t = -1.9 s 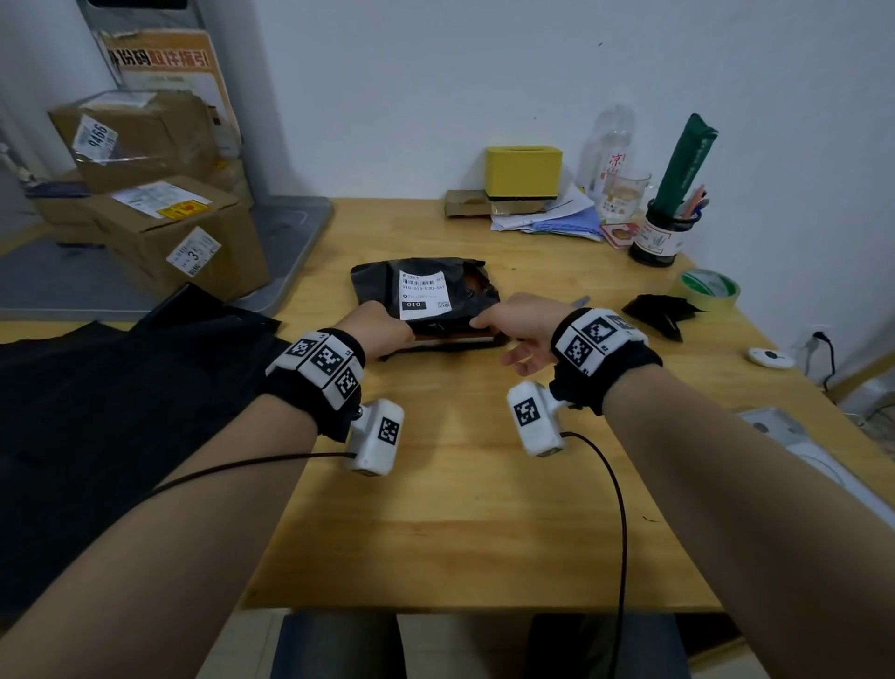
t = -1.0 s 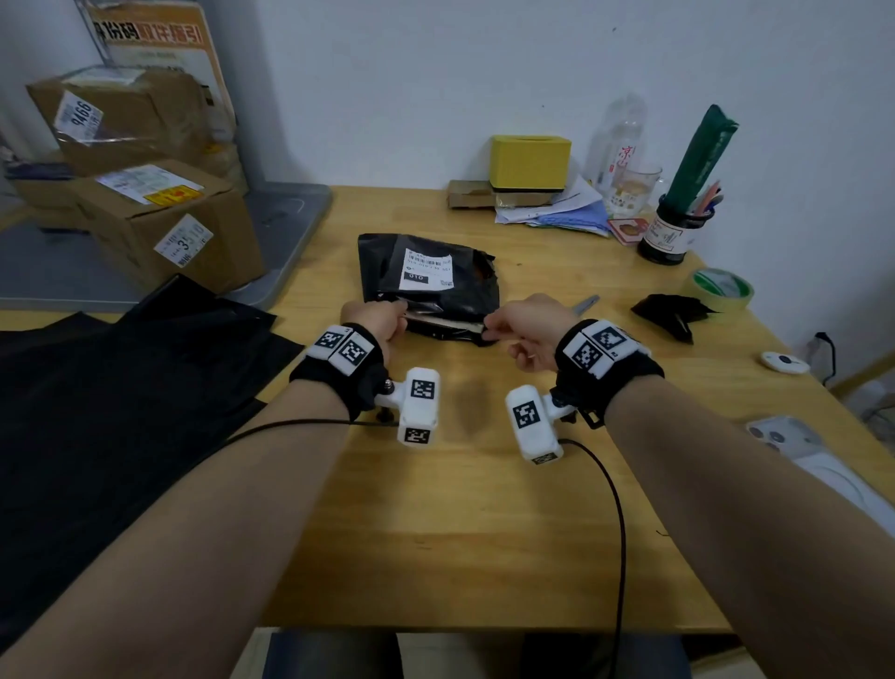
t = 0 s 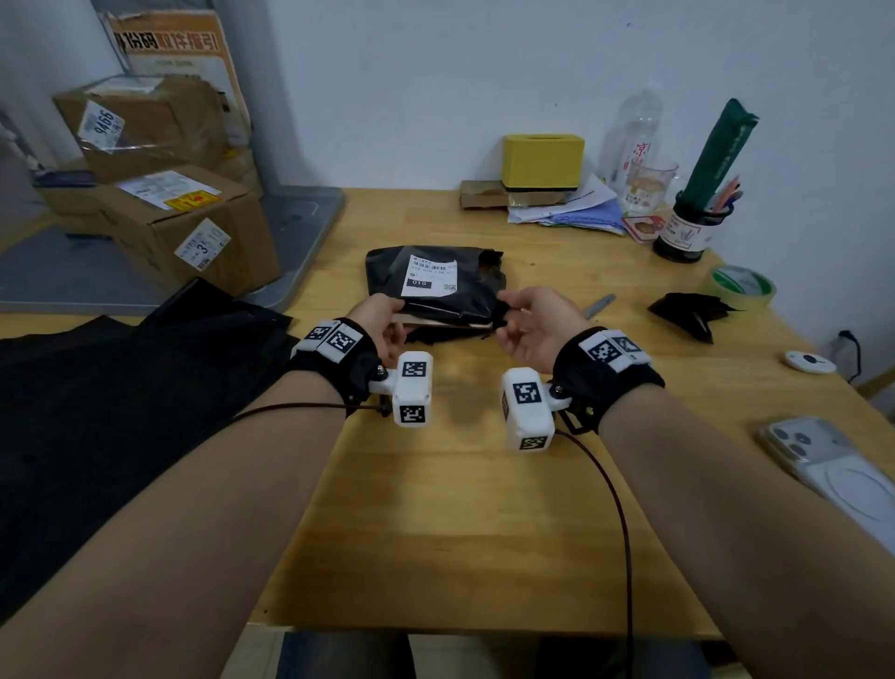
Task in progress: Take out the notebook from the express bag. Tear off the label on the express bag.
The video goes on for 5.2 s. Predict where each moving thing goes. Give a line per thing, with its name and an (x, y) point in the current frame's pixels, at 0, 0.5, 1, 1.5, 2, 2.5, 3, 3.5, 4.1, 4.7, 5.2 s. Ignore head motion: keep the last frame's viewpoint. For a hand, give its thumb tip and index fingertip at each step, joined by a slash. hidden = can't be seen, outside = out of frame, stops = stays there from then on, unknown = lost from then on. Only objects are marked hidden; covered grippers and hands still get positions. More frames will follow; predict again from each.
torn black plastic express bag: (435, 290) (434, 287) (434, 287) (429, 290) (468, 240) (399, 277) (426, 258) (404, 265) (411, 288) (437, 281) (422, 272)
brown leather notebook: (445, 321) (447, 315) (445, 323) (444, 316) (485, 305) (488, 329) (517, 310) (517, 308) (575, 261) (602, 258) (600, 254)
white shipping label: (431, 277) (431, 274) (431, 279) (427, 274) (461, 231) (400, 260) (442, 243) hidden hidden hidden hidden
left hand: (402, 307)/(409, 311) (413, 301)/(408, 311) (409, 317)/(405, 323) (406, 312)/(406, 316) (415, 298)/(427, 313) (402, 292)/(403, 303) (406, 270)/(412, 278) (386, 279)/(378, 289) (369, 283)/(368, 290) (445, 240)/(455, 250) (462, 242)/(470, 253)
right hand: (511, 312)/(497, 300) (525, 310)/(508, 284) (510, 313)/(496, 302) (479, 310)/(483, 324) (526, 281)/(533, 282) (551, 285)/(559, 297) (608, 281)/(610, 293) (616, 285)/(610, 297) (668, 281)/(672, 293) (638, 267)/(632, 273) (629, 254)/(627, 261)

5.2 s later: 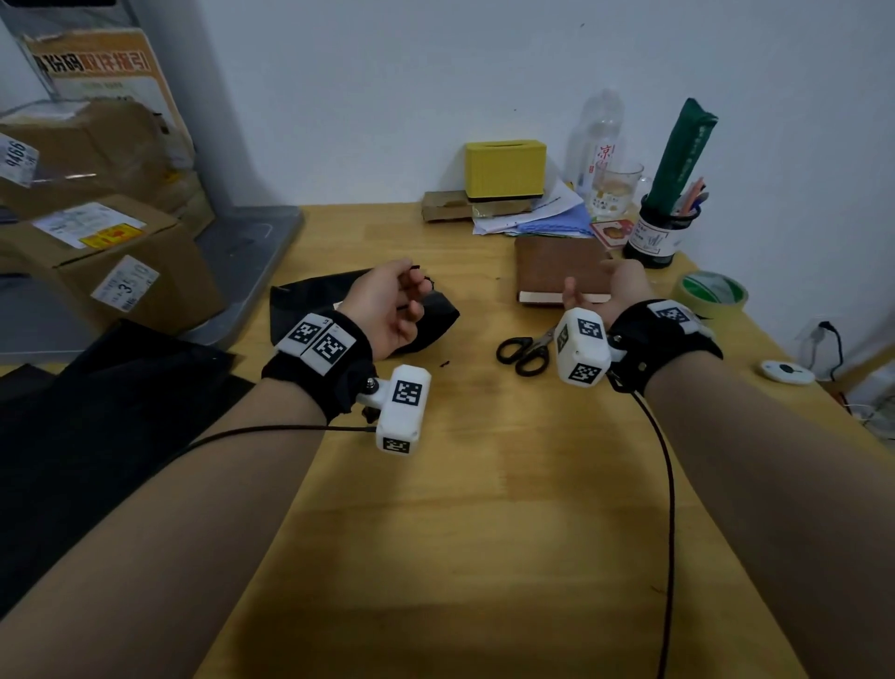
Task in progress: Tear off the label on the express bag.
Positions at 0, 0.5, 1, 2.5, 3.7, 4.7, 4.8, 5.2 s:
torn black plastic express bag: (366, 301) (359, 308) (413, 328) (420, 280) stops
white shipping label: hidden hidden (420, 331) (433, 301) stops
left hand: (409, 266)/(416, 278) (387, 308)/(393, 318) (395, 347)/(422, 360) (402, 316)/(399, 317) (406, 313)/(411, 312) (402, 313)/(402, 315) (401, 313)/(402, 315) (393, 311)/(394, 313)
right hand: (591, 267)/(590, 274) (557, 282)/(547, 278) (477, 272)/(465, 272) (436, 308)/(427, 311) (417, 325)/(418, 331) (426, 317)/(426, 322) (427, 316)/(426, 320) (429, 310)/(428, 314)

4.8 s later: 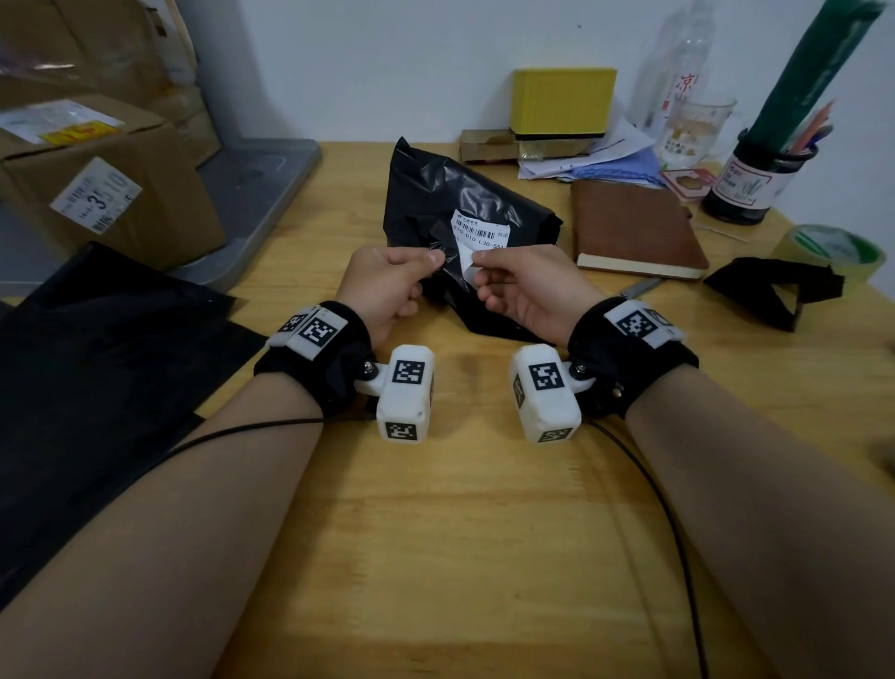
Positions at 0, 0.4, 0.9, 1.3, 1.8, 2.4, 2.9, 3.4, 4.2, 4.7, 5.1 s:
white shipping label: (478, 242) (479, 236) (481, 235) (483, 233) (489, 231) (495, 231) (486, 232) (486, 238) (468, 224) (469, 228) (476, 224)
left hand: (439, 256)/(439, 261) (429, 253)/(429, 257) (423, 251)/(424, 254) (423, 252)/(424, 255) (422, 252)/(424, 255) (421, 251)/(425, 255) (419, 252)/(424, 255) (425, 252)/(427, 256) (462, 240)/(453, 256) (461, 265)/(449, 255) (452, 267)/(445, 253)
right hand: (473, 261)/(471, 266) (476, 252)/(474, 259) (493, 244)/(489, 250) (501, 238)/(494, 244) (516, 230)/(513, 238) (529, 227)/(530, 235) (544, 201)/(504, 243) (487, 258)/(503, 267) (470, 246)/(468, 251) (473, 243)/(474, 250) (488, 238)/(491, 248)

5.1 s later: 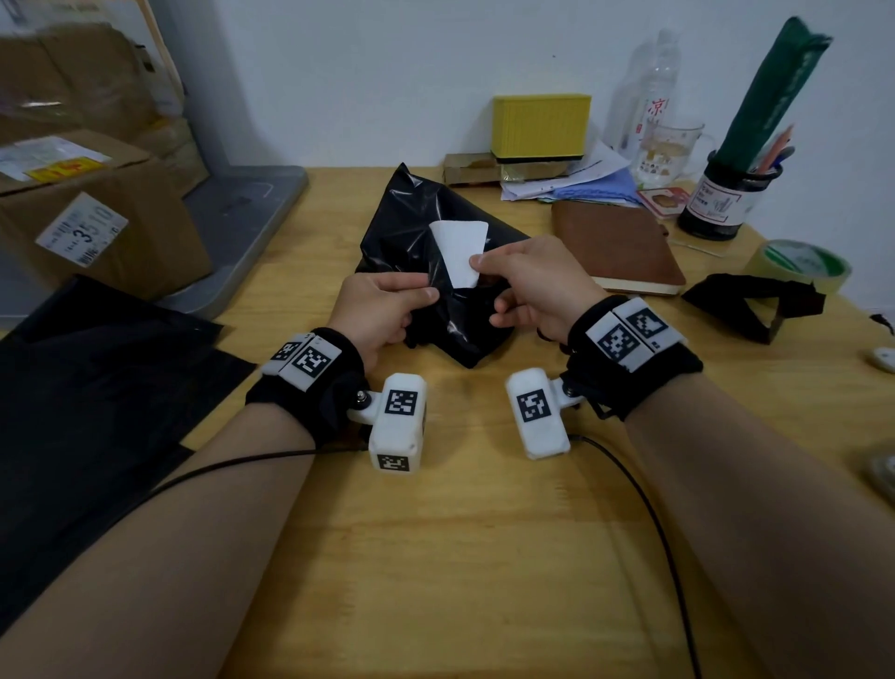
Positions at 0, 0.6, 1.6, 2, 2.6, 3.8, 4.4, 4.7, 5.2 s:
torn black plastic express bag: (436, 260) (435, 260) (434, 260) (438, 260) (442, 262) (449, 266) (449, 269) stops
white shipping label: (459, 248) (472, 243) (485, 235) (492, 232) (503, 231) (529, 218) (535, 216) (538, 218) (542, 220)
left hand: (437, 290)/(429, 276) (423, 292)/(423, 275) (405, 300)/(416, 267) (404, 300)/(417, 268) (403, 301)/(422, 271) (395, 307)/(415, 264) (390, 312)/(405, 258) stops
right hand: (471, 262)/(474, 271) (499, 242)/(501, 250) (523, 218)/(521, 225) (530, 211)/(524, 222) (538, 206)/(533, 213) (586, 192)/(572, 199) (597, 189)/(585, 197) (598, 192)/(586, 202) (606, 196)/(594, 203)

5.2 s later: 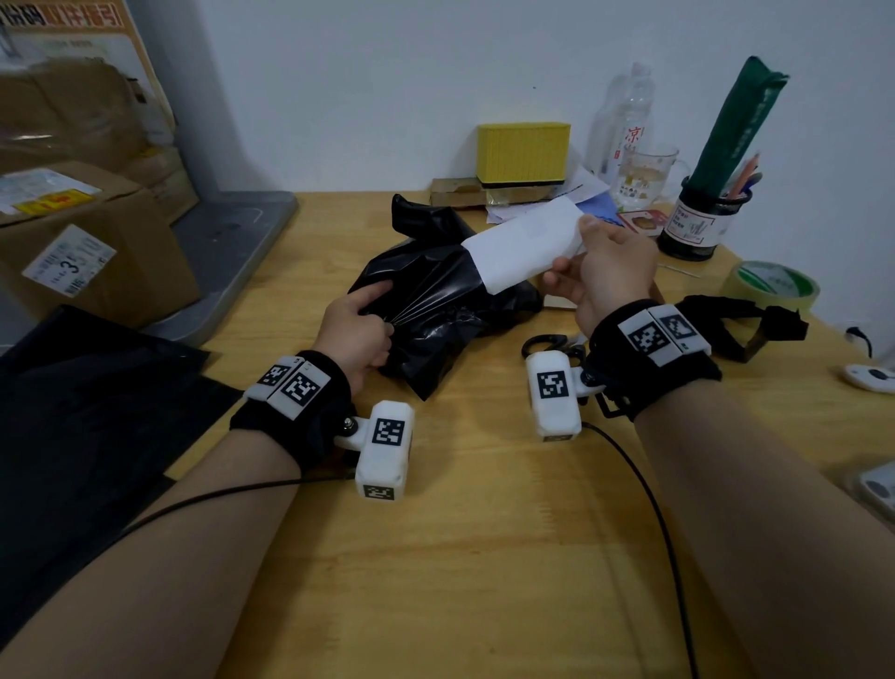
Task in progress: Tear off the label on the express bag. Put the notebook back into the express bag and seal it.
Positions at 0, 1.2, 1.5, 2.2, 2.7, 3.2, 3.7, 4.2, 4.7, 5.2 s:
white shipping label: (523, 245) (510, 273) (486, 402) (501, 619) (504, 674) (504, 677) outside outside outside outside
left hand: (377, 334)/(386, 282) (392, 311)/(390, 313) (446, 350)/(440, 381) (464, 593)/(429, 556) (467, 624)/(441, 599) (467, 624)/(437, 607) (466, 624)/(431, 599) (442, 627)/(407, 587) (467, 591)/(472, 583) (451, 648)/(468, 672)
right hand: (583, 223)/(572, 229) (540, 258)/(531, 263) (530, 436)/(531, 420) outside outside outside outside outside (561, 582)/(532, 564) outside

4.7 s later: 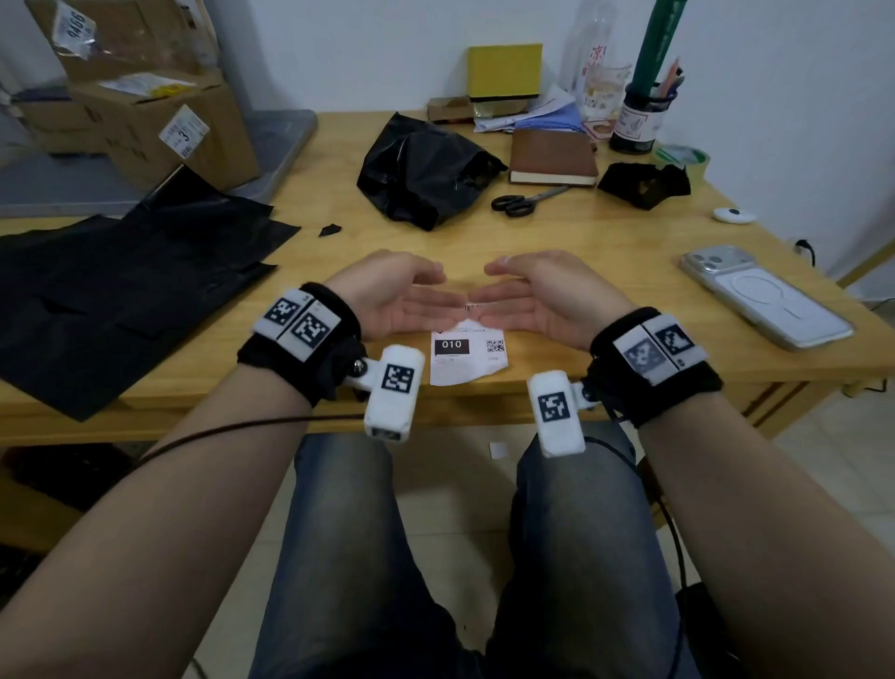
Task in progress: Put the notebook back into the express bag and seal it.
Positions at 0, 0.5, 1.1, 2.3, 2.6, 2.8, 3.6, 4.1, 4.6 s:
flat black plastic express bag: (129, 294) (129, 294) (129, 294) (219, 289) (273, 306) (283, 306) (346, 311) (374, 266) (431, 191)
left hand: (445, 270)/(449, 284) (437, 291)/(446, 313) (426, 242)/(428, 252) (430, 223)/(420, 232) (399, 213)/(383, 225) (402, 220)/(387, 232) (397, 209)/(407, 202) (386, 168)/(389, 173) (332, 139)/(330, 134)
right hand: (492, 264)/(482, 276) (493, 297)/(485, 330) (480, 225)/(476, 254) (405, 183)/(408, 209) (411, 178)/(413, 207) (408, 197)/(414, 225) (411, 232)/(430, 226) (414, 152)/(407, 160) (527, 94)/(512, 81)

